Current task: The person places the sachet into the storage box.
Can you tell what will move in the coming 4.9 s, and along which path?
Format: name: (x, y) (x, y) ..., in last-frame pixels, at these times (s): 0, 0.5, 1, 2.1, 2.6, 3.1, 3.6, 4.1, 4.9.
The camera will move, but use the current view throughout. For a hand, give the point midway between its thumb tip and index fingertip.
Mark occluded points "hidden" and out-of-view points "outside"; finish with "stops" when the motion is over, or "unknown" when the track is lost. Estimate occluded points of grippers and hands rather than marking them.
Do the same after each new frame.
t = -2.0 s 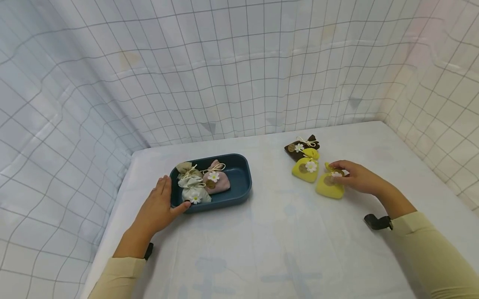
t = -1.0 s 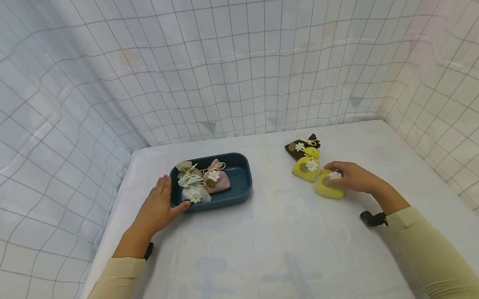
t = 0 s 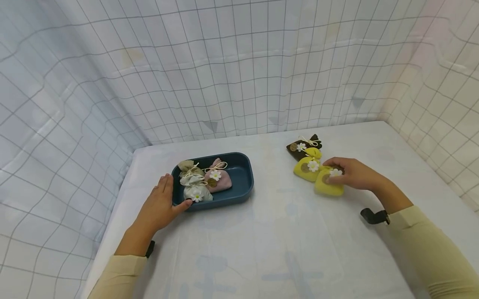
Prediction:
yellow sachet with white flower: (329, 183) (325, 177) (318, 172) (276, 163) (253, 161) (234, 169) (222, 179) (222, 187) (226, 185)
right hand: (314, 174) (310, 169) (303, 164) (260, 158) (236, 156) (216, 164) (204, 175) (210, 187) (238, 160)

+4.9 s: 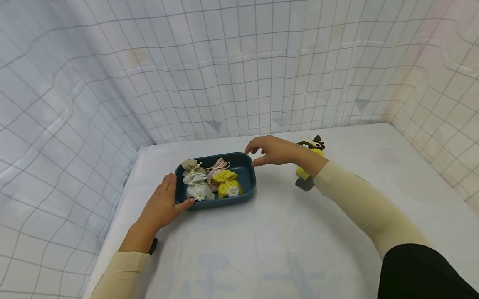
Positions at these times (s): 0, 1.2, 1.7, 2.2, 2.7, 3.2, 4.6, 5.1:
yellow sachet with white flower: (304, 172) (304, 172) (313, 168) (310, 170) (309, 172) (309, 172) (292, 163) (277, 158)
right hand: (241, 160) (304, 154) (305, 158) (301, 163) (298, 165) (298, 165) (281, 155) (267, 151)

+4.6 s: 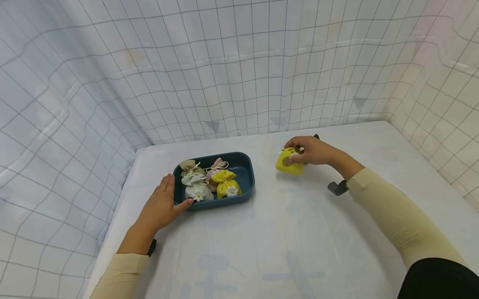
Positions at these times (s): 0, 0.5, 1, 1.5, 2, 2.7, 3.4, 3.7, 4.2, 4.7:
yellow sachet with white flower: (290, 162) (276, 158) (257, 156) (240, 158) (237, 169) stops
dark brown sachet with white flower: (316, 137) (316, 137) (316, 137) (316, 137) (316, 137) (316, 137) (316, 137) (305, 150) (303, 150) (301, 148)
right hand: (280, 155) (266, 151) (246, 150) (226, 152) (222, 166) (234, 154) (293, 142) (303, 142) (301, 141) (297, 142)

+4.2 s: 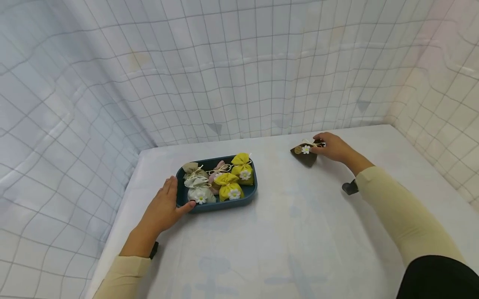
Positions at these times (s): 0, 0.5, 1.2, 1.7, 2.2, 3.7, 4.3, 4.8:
dark brown sachet with white flower: (306, 153) (304, 152) (302, 154) (298, 157) (294, 159) (269, 153) (253, 161) (245, 169)
right hand: (304, 144) (299, 145) (295, 150) (291, 151) (286, 151) (263, 146) (247, 152) (239, 159)

